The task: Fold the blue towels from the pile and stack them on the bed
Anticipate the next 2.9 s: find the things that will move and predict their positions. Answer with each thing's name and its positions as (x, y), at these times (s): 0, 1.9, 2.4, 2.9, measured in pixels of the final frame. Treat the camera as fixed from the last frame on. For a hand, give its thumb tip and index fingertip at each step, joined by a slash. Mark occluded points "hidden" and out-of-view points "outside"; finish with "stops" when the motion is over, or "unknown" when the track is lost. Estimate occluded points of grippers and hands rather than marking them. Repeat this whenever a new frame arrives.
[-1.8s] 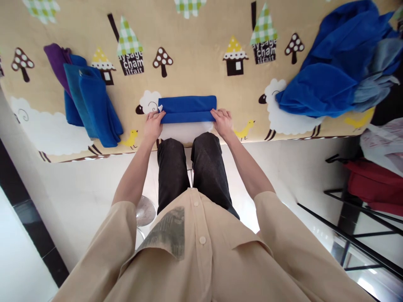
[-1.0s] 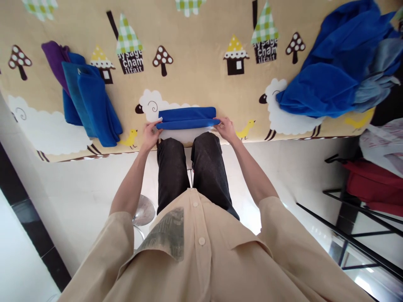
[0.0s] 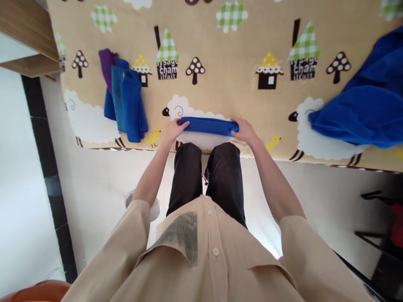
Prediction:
blue towel: (209, 126) (122, 123) (142, 122) (152, 114)
left hand: (188, 122)/(184, 121) (139, 128)/(140, 117) (139, 127)/(142, 117) (118, 121)/(84, 94)

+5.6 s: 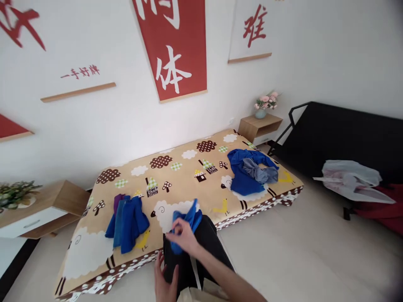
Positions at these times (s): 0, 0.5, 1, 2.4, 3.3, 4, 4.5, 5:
blue towel: (186, 225) (182, 248) (178, 277) (212, 264) (211, 259) (206, 261) (184, 219) (180, 192)
right hand: (167, 236)/(174, 232) (189, 282)/(187, 270) (205, 277)/(195, 269) (264, 257)/(252, 244) (284, 249)/(273, 233) (292, 249)/(281, 240) (255, 182)/(250, 181) (247, 172)/(247, 172)

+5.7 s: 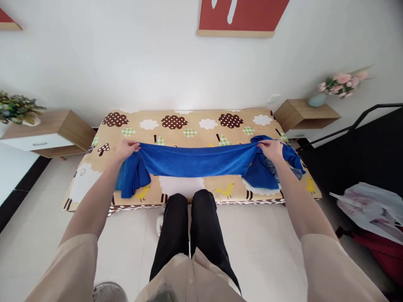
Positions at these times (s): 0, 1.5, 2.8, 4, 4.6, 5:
blue towel: (196, 159) (196, 163) (195, 164) (189, 165) stops
left hand: (141, 143)/(140, 144) (155, 183)/(159, 179) (167, 183)/(171, 182) (165, 172)/(160, 166) (163, 173)/(159, 166) (163, 175)/(159, 167)
right hand: (259, 142)/(258, 144) (241, 182)/(237, 175) (220, 180)/(216, 178) (222, 169)/(225, 163) (200, 164)/(200, 158) (191, 161)/(190, 156)

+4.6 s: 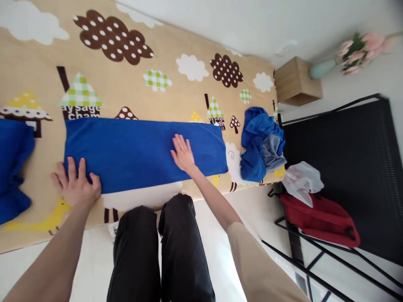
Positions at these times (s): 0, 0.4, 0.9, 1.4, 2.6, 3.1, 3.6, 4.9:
left hand: (98, 174)/(83, 158) (98, 176)/(85, 158) (99, 176)/(84, 158) (100, 178)/(85, 158) (79, 181)/(65, 165) (183, 171)/(189, 160) (124, 141)/(125, 128) (113, 190)/(104, 173)
right hand: (173, 151)/(173, 139) (158, 145)/(156, 133) (215, 130)/(217, 122) (209, 151)/(211, 140) (186, 183)/(189, 169) stops

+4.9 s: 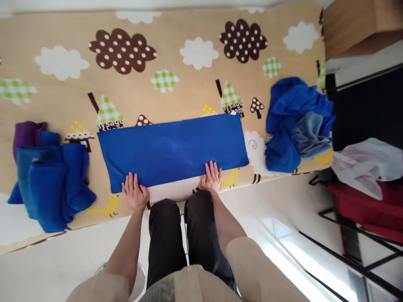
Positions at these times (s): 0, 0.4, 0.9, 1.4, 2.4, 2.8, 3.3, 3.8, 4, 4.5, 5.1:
blue towel: (176, 151) (176, 151) (176, 151) (176, 149) (181, 148) (183, 148) (182, 149) (169, 147) (174, 139) (165, 157) (201, 206)
left hand: (144, 185)/(136, 172) (146, 186)/(138, 173) (147, 186)/(139, 173) (146, 186)/(138, 173) (179, 126)/(182, 123) (182, 118)/(180, 113) (183, 115)/(181, 112) (148, 77)/(144, 76) unknown
right hand: (205, 175)/(206, 164) (205, 176)/(207, 164) (195, 180)/(192, 177) (187, 178)/(186, 176) (185, 178)/(183, 175) (187, 183)/(185, 181) (187, 188)/(185, 186) (210, 211)/(205, 216) (293, 258)/(272, 255) unknown

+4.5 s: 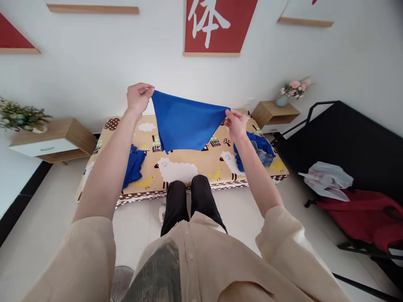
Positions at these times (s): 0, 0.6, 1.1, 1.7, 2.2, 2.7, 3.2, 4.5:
blue towel: (187, 122) (191, 133) (196, 141) (191, 153) (183, 133) (185, 158) (185, 160) (185, 165)
left hand: (157, 80)/(153, 91) (158, 108)/(156, 104) (166, 121)/(163, 119) (166, 137)/(163, 136) (161, 131)/(160, 130) (171, 174)/(169, 174) (171, 176)/(169, 177) (171, 146)/(171, 146)
right hand: (225, 106)/(226, 113) (231, 109)/(232, 114) (231, 124)/(234, 125) (212, 134)/(217, 135) (204, 128)/(205, 130) (199, 171)/(203, 171) (201, 172)/(207, 174) (196, 143)/(197, 145)

